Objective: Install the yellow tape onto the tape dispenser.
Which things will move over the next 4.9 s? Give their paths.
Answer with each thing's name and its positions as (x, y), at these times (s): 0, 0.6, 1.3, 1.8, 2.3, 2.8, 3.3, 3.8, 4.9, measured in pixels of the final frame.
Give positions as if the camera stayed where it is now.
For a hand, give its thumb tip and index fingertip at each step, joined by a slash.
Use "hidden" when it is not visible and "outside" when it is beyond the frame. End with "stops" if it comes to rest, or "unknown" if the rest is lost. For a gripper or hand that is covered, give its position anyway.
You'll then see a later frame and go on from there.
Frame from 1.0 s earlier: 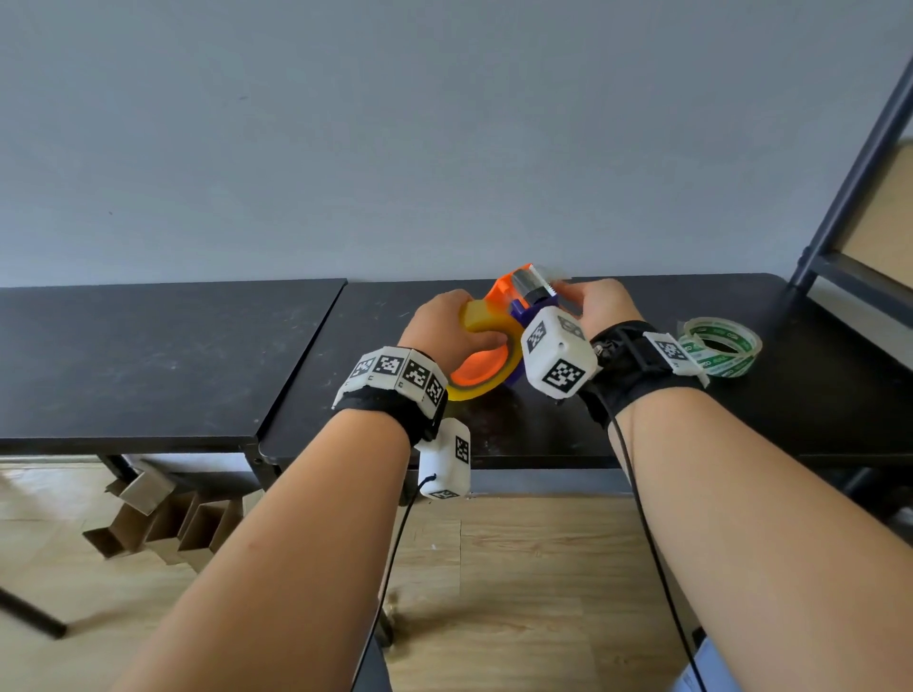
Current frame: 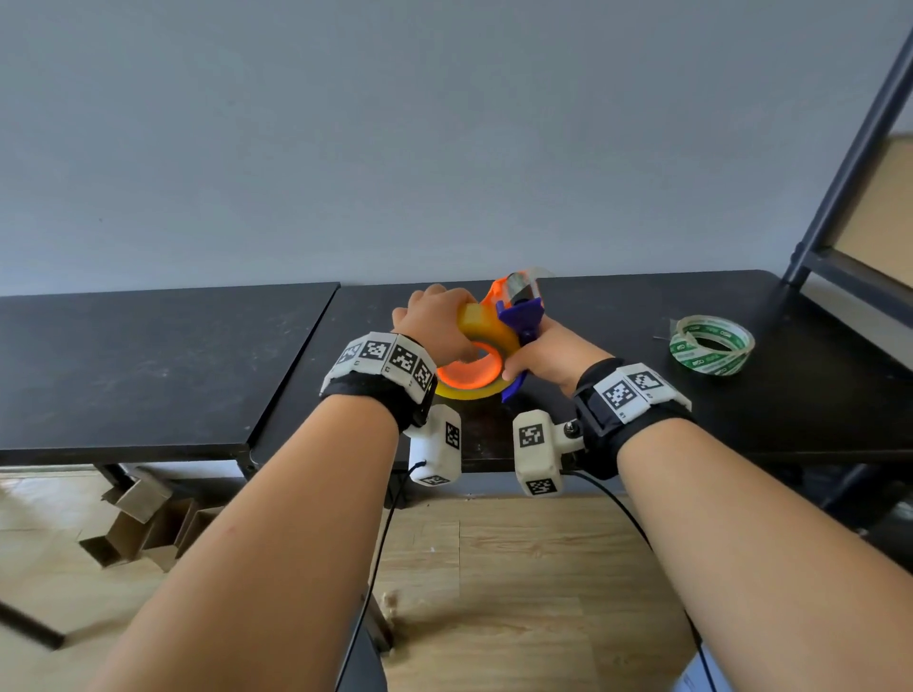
orange and blue tape dispenser: (511, 331) (510, 324) (499, 321) (493, 316) (488, 320) (495, 317) (498, 323) (502, 325) (505, 319)
yellow tape roll: (475, 355) (481, 353) (467, 353) (468, 352) (477, 358) (496, 362) (504, 365) stops
small piece of clear tape: hidden hidden hidden hidden (449, 242) (437, 232) (453, 249) (447, 267) (436, 244)
left hand: (475, 352)/(475, 305) (475, 357)/(496, 313) (461, 291)/(478, 270) (472, 256)/(470, 265) (442, 246)/(448, 254) (432, 238)/(440, 248) (446, 257)/(451, 263) (452, 270)/(456, 274) (430, 248)/(432, 256)
right hand: (505, 382)/(492, 339) (509, 387)/(499, 328) (491, 376)/(485, 339) (461, 366)/(470, 336) (473, 302)/(493, 334) (471, 295)/(489, 327) (468, 300)/(495, 330) (467, 296)/(496, 329) (473, 284)/(496, 323)

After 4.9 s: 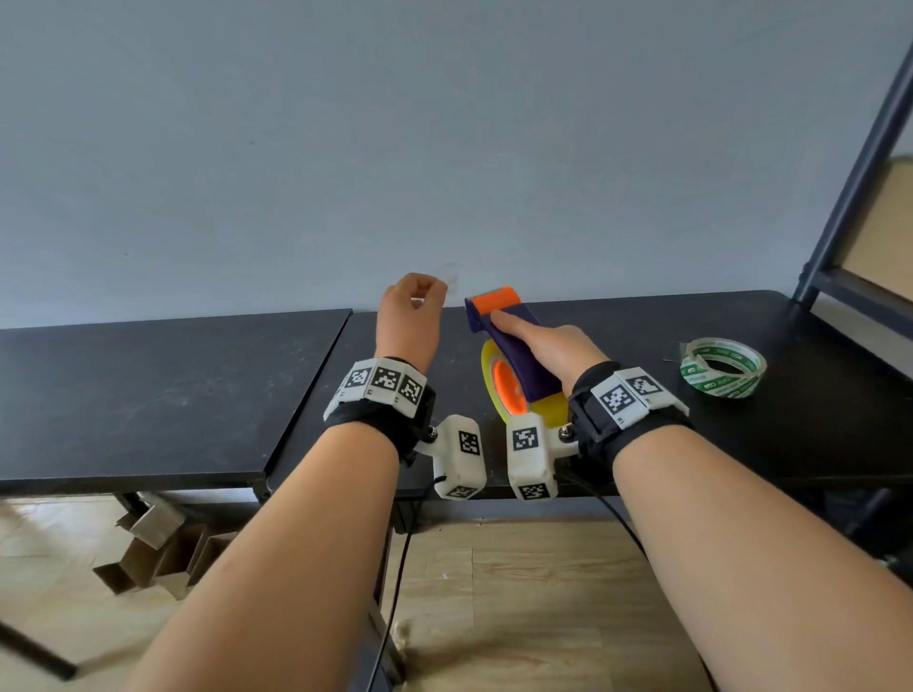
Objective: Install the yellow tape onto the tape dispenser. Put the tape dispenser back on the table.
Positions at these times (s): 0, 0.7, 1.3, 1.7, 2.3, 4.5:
orange and blue tape dispenser: (515, 347) (480, 344) (488, 362) (509, 359) (509, 359) (499, 338)
yellow tape roll: (516, 387) (536, 397) (566, 362) (552, 384) (552, 384) (521, 372)
small piece of clear tape: (447, 275) (429, 301) (427, 318) (487, 317) (686, 338) hidden
green and white tape roll: (722, 367) (722, 367) (722, 367) (722, 367) (722, 367) (605, 356)
left hand: (441, 279)/(443, 287) (420, 298)/(428, 308) (420, 315)/(428, 327) (478, 316)/(486, 325) (605, 346)/(621, 345) (504, 383)/(490, 364)
right hand: (483, 313)/(506, 350) (490, 369)/(504, 366) (477, 364)/(513, 348) (503, 305)/(503, 315) (712, 336)/(705, 355) (608, 366)/(608, 356)

